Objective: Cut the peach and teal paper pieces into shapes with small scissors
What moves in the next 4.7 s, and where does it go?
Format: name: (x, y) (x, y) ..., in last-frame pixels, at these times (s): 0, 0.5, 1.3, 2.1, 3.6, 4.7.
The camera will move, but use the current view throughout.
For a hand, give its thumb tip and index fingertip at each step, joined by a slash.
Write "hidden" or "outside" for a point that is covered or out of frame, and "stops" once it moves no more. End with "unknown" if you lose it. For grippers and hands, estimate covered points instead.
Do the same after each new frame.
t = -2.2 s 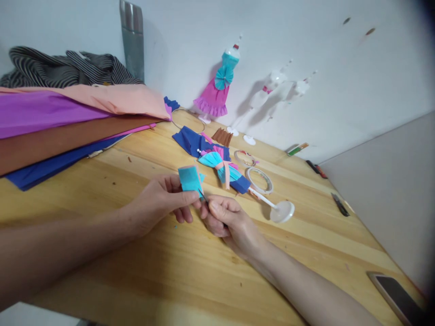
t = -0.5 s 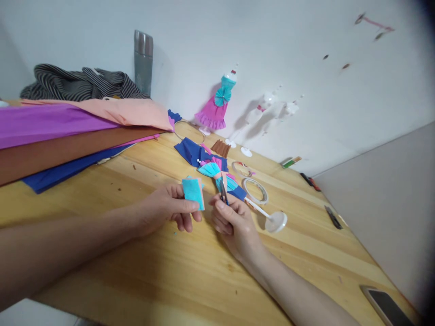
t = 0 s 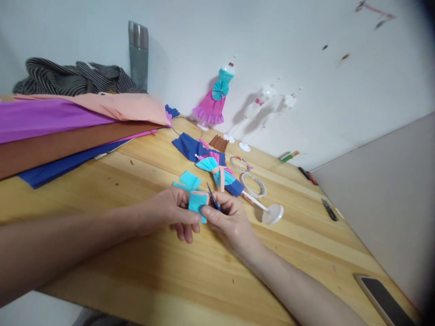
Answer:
left hand: (208, 222)/(197, 230) (205, 206)/(197, 202) (207, 203)/(196, 212) (207, 203)/(197, 208) (202, 208)/(199, 212) (199, 201)/(190, 208)
right hand: (202, 208)/(205, 216) (202, 202)/(211, 212) (211, 202)/(212, 209) (206, 199)/(211, 213) (205, 195)/(217, 211) (205, 199)/(214, 212)

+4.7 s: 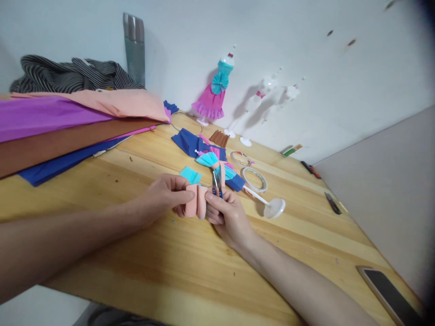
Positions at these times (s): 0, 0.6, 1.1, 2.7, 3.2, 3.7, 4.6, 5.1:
small blue-handled scissors: (217, 187) (221, 184) (218, 181) (210, 196) (208, 197) (210, 195) stops
left hand: (199, 196)/(190, 203) (193, 190)/(183, 195) (190, 193)/(180, 198) (191, 191)/(181, 203) (192, 196)/(190, 211) (199, 206)/(197, 203) (197, 204)/(193, 209) unknown
right hand: (205, 194)/(214, 206) (210, 190)/(219, 200) (215, 187)/(222, 205) (194, 198)/(202, 214) (190, 201)/(197, 209) (195, 199)/(200, 205) stops

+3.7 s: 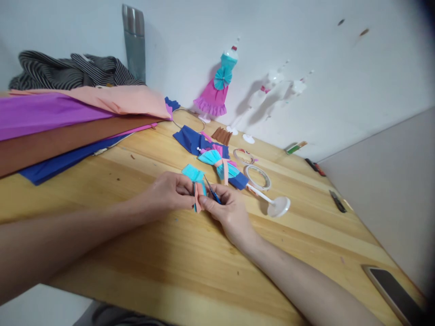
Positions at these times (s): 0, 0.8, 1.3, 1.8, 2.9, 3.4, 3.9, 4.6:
small blue-handled scissors: (213, 194) (213, 192) (213, 192) (219, 191) (220, 190) (220, 184) (225, 190) (225, 190)
right hand: (198, 197)/(203, 204) (197, 198)/(203, 203) (197, 198)/(201, 205) (204, 194)/(211, 204) (203, 197)/(209, 205) (212, 190)/(213, 198) (204, 193)/(217, 204) (203, 194)/(205, 199)

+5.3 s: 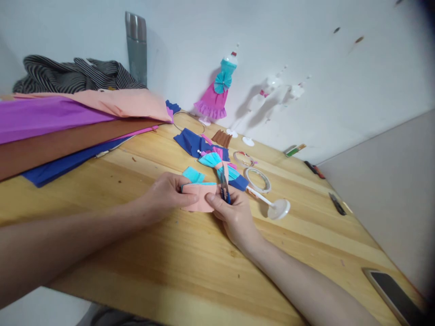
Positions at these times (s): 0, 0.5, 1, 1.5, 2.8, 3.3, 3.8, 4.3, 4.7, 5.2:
folded peach and teal paper pieces: (200, 197) (198, 201) (196, 200) (196, 201) (190, 183) (186, 174) (186, 175) (192, 191) (198, 205) (200, 201)
small blue-handled scissors: (225, 191) (223, 192) (220, 195) (222, 194) (219, 186) (216, 192) (216, 197) (237, 193) (228, 199) (232, 196)
left hand: (197, 200)/(188, 207) (202, 197)/(184, 204) (197, 198)/(179, 200) unknown
right hand: (207, 194)/(210, 201) (204, 195)/(209, 204) (204, 196)/(210, 205) (204, 197)/(212, 207) (213, 193)/(206, 197) (217, 191)/(201, 197) (209, 199)/(205, 203) (211, 195)/(214, 189) (200, 201)/(222, 211) (206, 198)/(224, 208)

